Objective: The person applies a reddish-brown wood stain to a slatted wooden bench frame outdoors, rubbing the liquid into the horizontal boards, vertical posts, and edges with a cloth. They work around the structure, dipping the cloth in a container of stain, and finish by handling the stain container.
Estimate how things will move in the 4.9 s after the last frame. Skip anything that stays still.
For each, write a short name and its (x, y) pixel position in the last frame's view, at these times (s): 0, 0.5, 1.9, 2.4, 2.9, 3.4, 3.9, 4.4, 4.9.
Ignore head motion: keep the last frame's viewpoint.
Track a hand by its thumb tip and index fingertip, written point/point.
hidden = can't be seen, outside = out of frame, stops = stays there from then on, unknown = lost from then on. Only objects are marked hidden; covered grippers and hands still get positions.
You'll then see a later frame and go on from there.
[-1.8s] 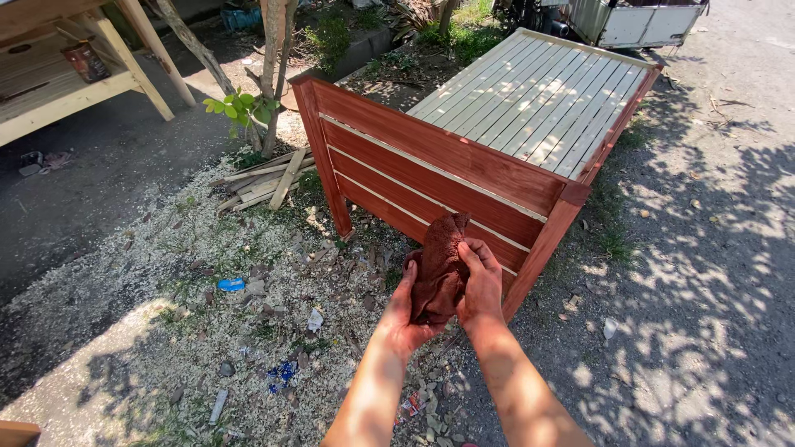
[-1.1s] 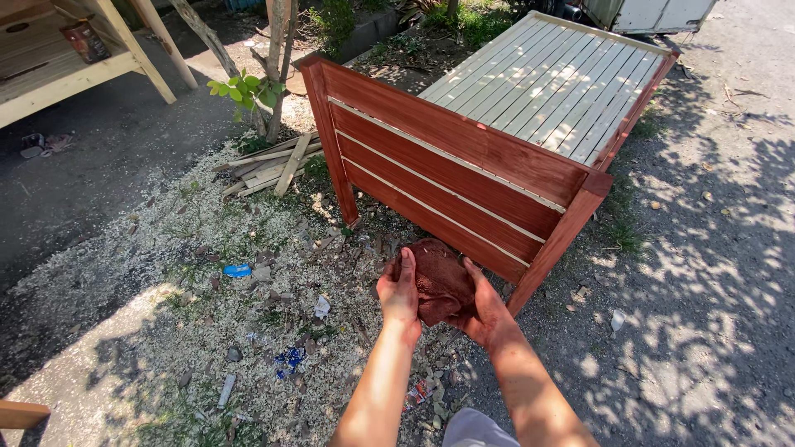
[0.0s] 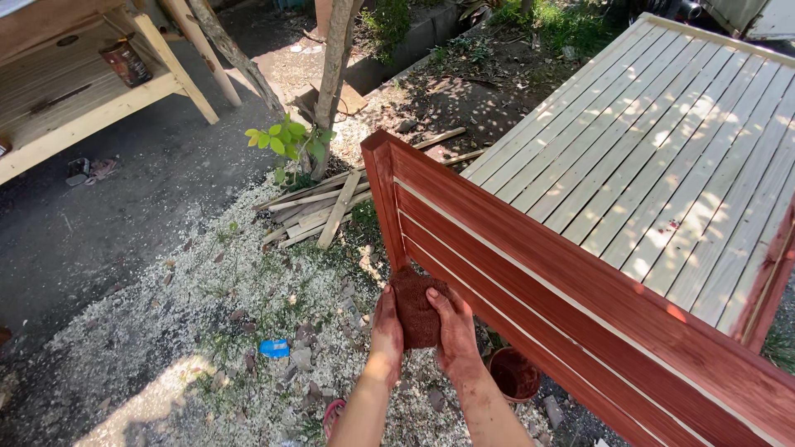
stain-soaked reddish-brown cloth: (419, 307) (416, 225) (405, 230) (415, 274) (424, 298) (431, 287) (430, 284) (425, 305) (426, 284)
left hand: (386, 286)/(401, 278) (361, 246)/(354, 229) (362, 261)/(363, 251) (383, 263)/(393, 262) (385, 272)/(399, 268) (383, 273)/(393, 271) (382, 278)/(390, 278) (381, 281)/(389, 280) (381, 274)/(387, 269)
right hand: (430, 287)/(426, 275) (412, 224)/(426, 219) (391, 240)/(408, 221) (406, 279)/(419, 270) (418, 301)/(429, 290) (429, 280)/(437, 276) (423, 283)/(432, 279) (423, 301)/(433, 300) (420, 282)/(430, 278)

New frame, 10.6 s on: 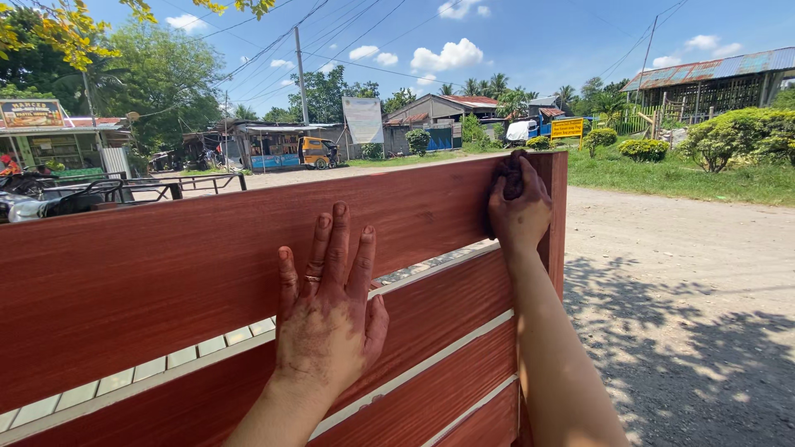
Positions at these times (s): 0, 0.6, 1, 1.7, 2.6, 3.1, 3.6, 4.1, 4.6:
stain-soaked reddish-brown cloth: (509, 184) (485, 195) (292, 249) (540, 251) (460, 287) (530, 281) (355, 342) outside outside
left hand: (374, 299)/(363, 225) (290, 337)/(269, 257) (185, 352)/(117, 258) (265, 379)/(238, 301) (267, 437)/(230, 360) outside/(195, 386) outside unknown
right hand: (502, 177)/(521, 156) (470, 188)/(494, 161) (277, 282)/(276, 236) (525, 230)/(545, 207) (454, 287)/(471, 264) (523, 272)/(542, 255) (340, 348)/(369, 315) outside outside

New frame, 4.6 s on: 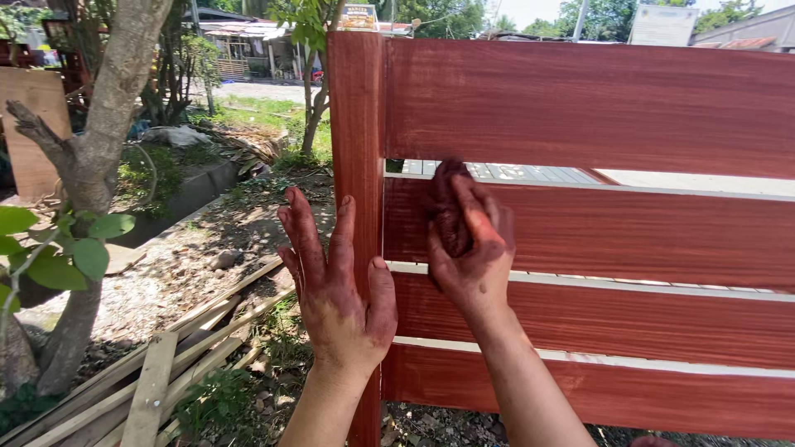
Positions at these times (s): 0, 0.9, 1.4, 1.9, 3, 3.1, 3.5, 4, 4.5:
stain-soaked reddish-brown cloth: (451, 209) (411, 221) (401, 302) (603, 327) (398, 319) (400, 340) (421, 319) (756, 372) outside
left hand: (376, 258)/(346, 203) (362, 272)/(332, 219) (361, 303)/(336, 251) (440, 328)/(429, 277) (358, 329)/(346, 276) (358, 327)/(345, 273) (428, 355)/(422, 302) (571, 394)/(579, 336) (598, 395)/(613, 345)
right hand: (425, 225)/(445, 176) (398, 261)/(398, 208) (389, 323)/(388, 284) (588, 336)/(597, 302) (385, 354)/(382, 309) (389, 372)/(381, 328) (419, 347)/(406, 314) (720, 385)/(754, 345) outside

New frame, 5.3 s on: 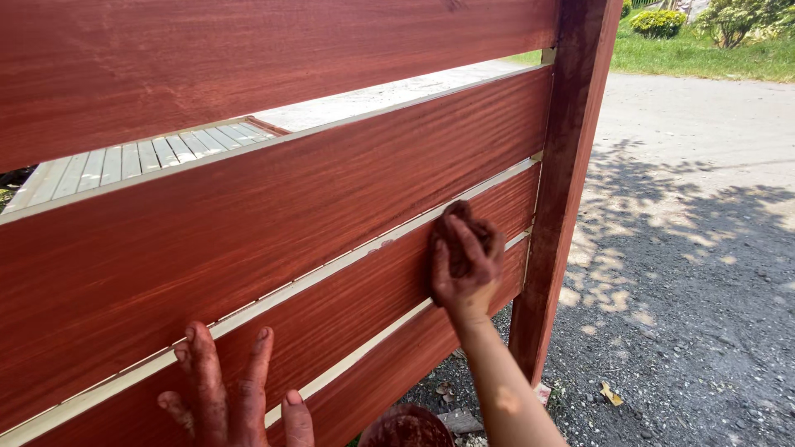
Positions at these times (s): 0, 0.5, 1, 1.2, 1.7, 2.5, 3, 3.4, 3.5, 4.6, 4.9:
stain-soaked reddish-brown cloth: (457, 242) (526, 216) (522, 266) (503, 283) (283, 440) (521, 272) (510, 321) (494, 320) (478, 329) outside outside
left hand: (287, 389)/(265, 336) (308, 381)/(293, 329) (296, 431)/(283, 380) outside/(281, 400) outside/(243, 436) (340, 432)/(331, 403) (330, 441)/(314, 410) outside/(293, 434) outside/(264, 442) outside outside
right hand: (441, 241)/(452, 219) (529, 201)/(540, 189) (516, 253)/(537, 241) (500, 271)/(514, 258) outside/(257, 442) (529, 256)/(536, 242) (523, 295)/(532, 286) (496, 298)/(510, 290) (481, 308)/(496, 302) outside outside

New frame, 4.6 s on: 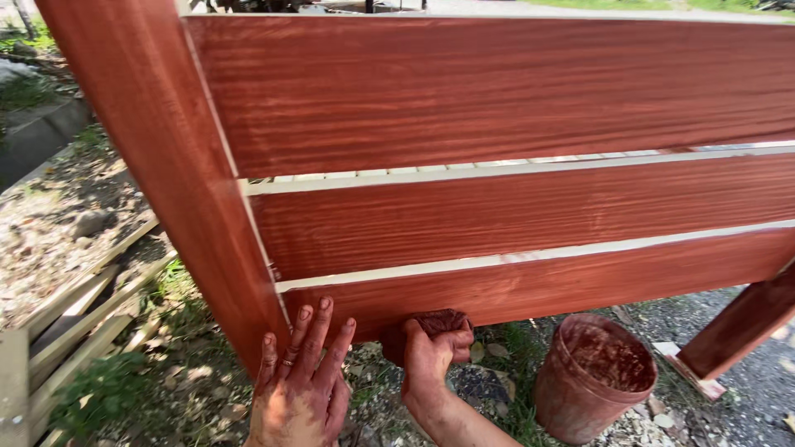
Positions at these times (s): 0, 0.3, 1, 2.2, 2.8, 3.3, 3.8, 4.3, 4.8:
stain-soaked reddish-brown cloth: (429, 332) (350, 334) (320, 312) (374, 304) (543, 306) (378, 334) (386, 339) (472, 319) (412, 319)
left hand: (343, 372)/(350, 321) (294, 378)/(303, 320) (267, 339)/(265, 283) (330, 327)/(337, 269) (371, 335)/(376, 284) (334, 346)/(342, 293) (328, 327)/(332, 274) (346, 318)/(350, 266) (381, 346)/(388, 294)
right hand: (412, 326)/(459, 325) (334, 336)/(388, 339) (310, 338)/(301, 290) (368, 323)/(362, 277) (532, 330)/(529, 287) (384, 360)/(369, 323) (422, 349)/(386, 339) (457, 339)/(445, 315) (397, 342)/(390, 320)

